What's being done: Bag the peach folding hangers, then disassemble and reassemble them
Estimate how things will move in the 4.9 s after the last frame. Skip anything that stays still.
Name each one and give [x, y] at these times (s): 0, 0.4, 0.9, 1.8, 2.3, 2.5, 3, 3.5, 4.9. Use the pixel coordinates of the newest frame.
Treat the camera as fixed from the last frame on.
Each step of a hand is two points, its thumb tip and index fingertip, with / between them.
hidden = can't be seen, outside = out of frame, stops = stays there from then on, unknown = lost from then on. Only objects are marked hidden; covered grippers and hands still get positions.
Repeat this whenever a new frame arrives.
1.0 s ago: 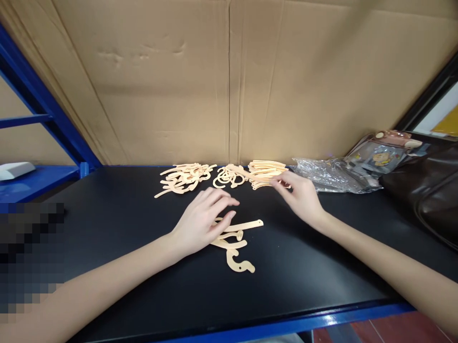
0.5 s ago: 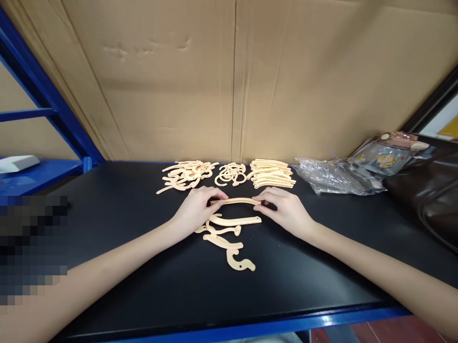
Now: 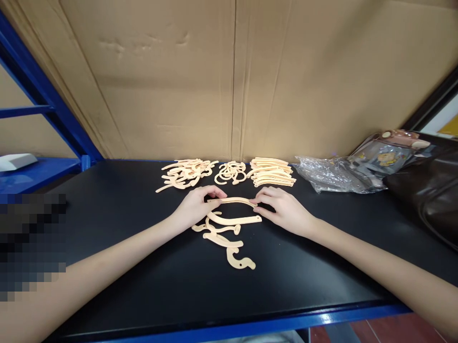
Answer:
peach grooved hanger arm: [236, 221] [236, 221] [234, 220] [287, 200] [279, 207] [275, 200] [256, 224] [238, 206] [206, 203]
peach hanger hook: [218, 229] [218, 229] [218, 229] [224, 228] [243, 210] [249, 217] [248, 217] [247, 217] [252, 221]
left hand: [224, 199]/[225, 200] [207, 198]/[210, 201] [210, 215]/[215, 214] [240, 239]/[238, 231] [233, 219]/[229, 220] [232, 216]/[228, 219] [240, 223]/[255, 210] [217, 194]/[216, 199] [229, 218]/[237, 217]
right hand: [254, 207]/[249, 205] [258, 214]/[254, 209] [259, 219]/[257, 218] [276, 195]/[276, 189] [264, 209]/[255, 194] [268, 197]/[256, 190] [261, 229]/[263, 227] [258, 212]/[253, 208] [257, 223]/[259, 223]

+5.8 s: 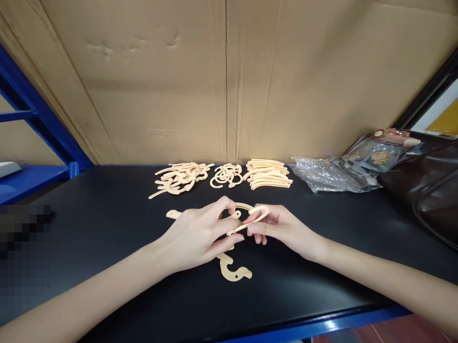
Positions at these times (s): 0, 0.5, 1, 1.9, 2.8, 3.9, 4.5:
peach grooved hanger arm: [203, 216] [202, 215] [201, 218] [204, 220] [209, 229] [209, 231] [205, 220]
peach hanger hook: [250, 220] [261, 197] [259, 202] [255, 211] [250, 210] [247, 206] [249, 205]
left hand: [238, 236]/[235, 231] [231, 221]/[242, 208] [230, 222]/[227, 223] [240, 227]/[228, 230] [247, 243]/[238, 245] [245, 235]/[241, 233] [233, 218]/[236, 220]
right hand: [247, 227]/[247, 229] [257, 199]/[261, 202] [250, 216]/[252, 211] [248, 225]/[245, 223] [248, 226]/[248, 228] [241, 225]/[243, 227] [246, 220]/[244, 216]

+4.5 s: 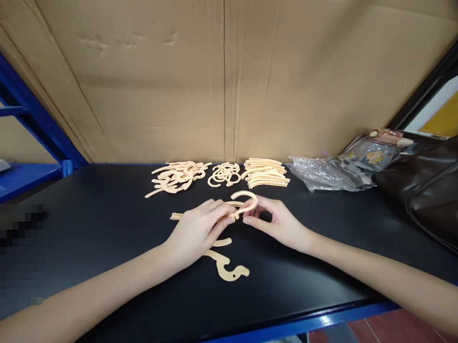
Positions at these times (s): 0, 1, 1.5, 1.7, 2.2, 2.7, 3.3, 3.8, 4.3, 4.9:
peach grooved hanger arm: [229, 203] [264, 224] [279, 220] [272, 213] [266, 221] [260, 216] [257, 219] stops
peach grooved hanger arm: [203, 218] [189, 229] [198, 238] [198, 237] [199, 240] [202, 240] [205, 246] [204, 249] [206, 250] [208, 249]
peach hanger hook: [247, 203] [213, 176] [228, 189] [228, 189] [228, 192] [232, 193] [238, 200] [240, 208] stops
left hand: [231, 216]/[234, 219] [219, 196]/[223, 190] [232, 209]/[237, 208] [232, 209]/[237, 209] [233, 210]/[237, 212] [234, 213]/[239, 211] [239, 223]/[242, 232] [237, 231]/[243, 238] [237, 237]/[240, 239] [238, 239]/[236, 241]
right hand: [244, 218]/[242, 215] [263, 189]/[263, 198] [256, 191]/[260, 198] [250, 208]/[248, 204] [255, 224]/[243, 221] [249, 222]/[240, 221] [243, 233]/[246, 231] [242, 236]/[246, 233] [244, 238]/[247, 236] [244, 240]/[246, 238]

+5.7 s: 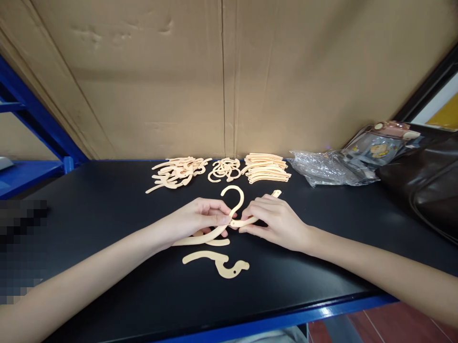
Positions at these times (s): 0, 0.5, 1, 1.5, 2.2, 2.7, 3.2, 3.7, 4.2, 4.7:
peach grooved hanger arm: [256, 216] [253, 227] [261, 208] [264, 194] [294, 215] [306, 217] [314, 219] [294, 202] [299, 200] [300, 196]
peach grooved hanger arm: [205, 237] [204, 239] [226, 215] [230, 211] [235, 215] [240, 210] [248, 209] [250, 207] [252, 212] [255, 219]
peach hanger hook: [236, 197] [233, 196] [243, 178] [247, 176] [261, 188] [274, 191] [283, 190] [276, 195] [286, 191] [286, 188]
peach notched hanger end piece: [213, 242] [213, 242] [213, 242] [213, 242] [213, 242] [199, 240] [205, 215] [210, 196] [203, 192] [206, 196]
left hand: [237, 219]/[233, 223] [236, 223]/[228, 224] [237, 210]/[239, 212] [234, 220]/[238, 215] [228, 220]/[237, 214] [184, 231]/[204, 232] [203, 220]/[208, 217] [220, 202]/[218, 199] [213, 186]/[207, 195] [222, 202]/[222, 200]
right hand: [240, 230]/[244, 225] [240, 236]/[248, 230] [253, 208]/[245, 192] [256, 195]/[251, 189] [244, 219]/[234, 212] [247, 216]/[240, 212] [254, 215]/[244, 209] [249, 213]/[244, 201] [251, 217]/[246, 210] [245, 222]/[254, 220]

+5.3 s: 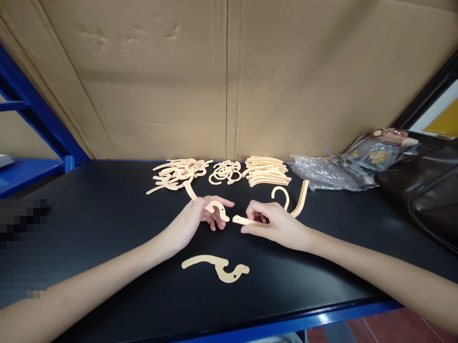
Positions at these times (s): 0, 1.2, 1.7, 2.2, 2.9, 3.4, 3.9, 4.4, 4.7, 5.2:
peach grooved hanger arm: [301, 201] [305, 205] [305, 205] [305, 205] [306, 212] [304, 211] [308, 214] [310, 218] [307, 213] [305, 211]
peach grooved hanger arm: [255, 223] [256, 224] [256, 224] [256, 224] [256, 230] stops
peach hanger hook: [283, 193] [280, 194] [279, 194] [279, 193] [284, 191] [296, 192] [295, 191] [290, 192] stops
peach notched hanger end piece: [205, 204] [211, 195] [215, 194] [212, 199] [219, 210] [224, 214] [228, 211] stops
left hand: [217, 198]/[233, 206] [222, 193]/[230, 200] [232, 209]/[236, 206] [237, 216]/[231, 223] [236, 233]/[234, 238] [237, 242]/[235, 247] [242, 238]/[238, 244] [245, 235]/[237, 241] [243, 233]/[240, 231] [238, 215]/[244, 218]
right hand: [241, 231]/[258, 225] [241, 232]/[259, 226] [240, 233]/[258, 226] [240, 233]/[257, 226] [241, 244]/[256, 237] [240, 245]/[253, 240] [241, 245]/[254, 241] [240, 246]/[253, 241] [239, 241]/[253, 237] [244, 243]/[256, 237]

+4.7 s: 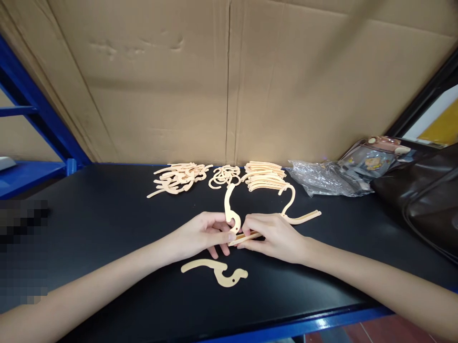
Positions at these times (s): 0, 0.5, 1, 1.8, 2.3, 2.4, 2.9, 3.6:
peach grooved hanger arm: [303, 218] [301, 216] [302, 219] [309, 226] [297, 204] [295, 203] [298, 205] [284, 210]
peach grooved hanger arm: [253, 235] [253, 236] [252, 239] [253, 238] [256, 226] [257, 223] [253, 227] [231, 231]
peach hanger hook: [290, 194] [287, 196] [289, 197] [289, 199] [278, 198] [273, 198] [275, 197] [262, 198]
peach notched hanger end piece: [230, 212] [230, 213] [227, 215] [228, 218] [214, 206] stops
left hand: [242, 237]/[239, 236] [237, 220]/[243, 223] [236, 221]/[241, 218] [238, 224]/[241, 224] [232, 218]/[227, 206] [230, 213]/[227, 200] [223, 203]/[228, 205] [219, 204]/[223, 197]
right hand: [238, 245]/[251, 241] [242, 247]/[254, 241] [241, 250]/[251, 245] [239, 251]/[250, 247] [239, 228]/[250, 227] [241, 225]/[251, 222] [238, 232]/[247, 226] [241, 228]/[247, 221]

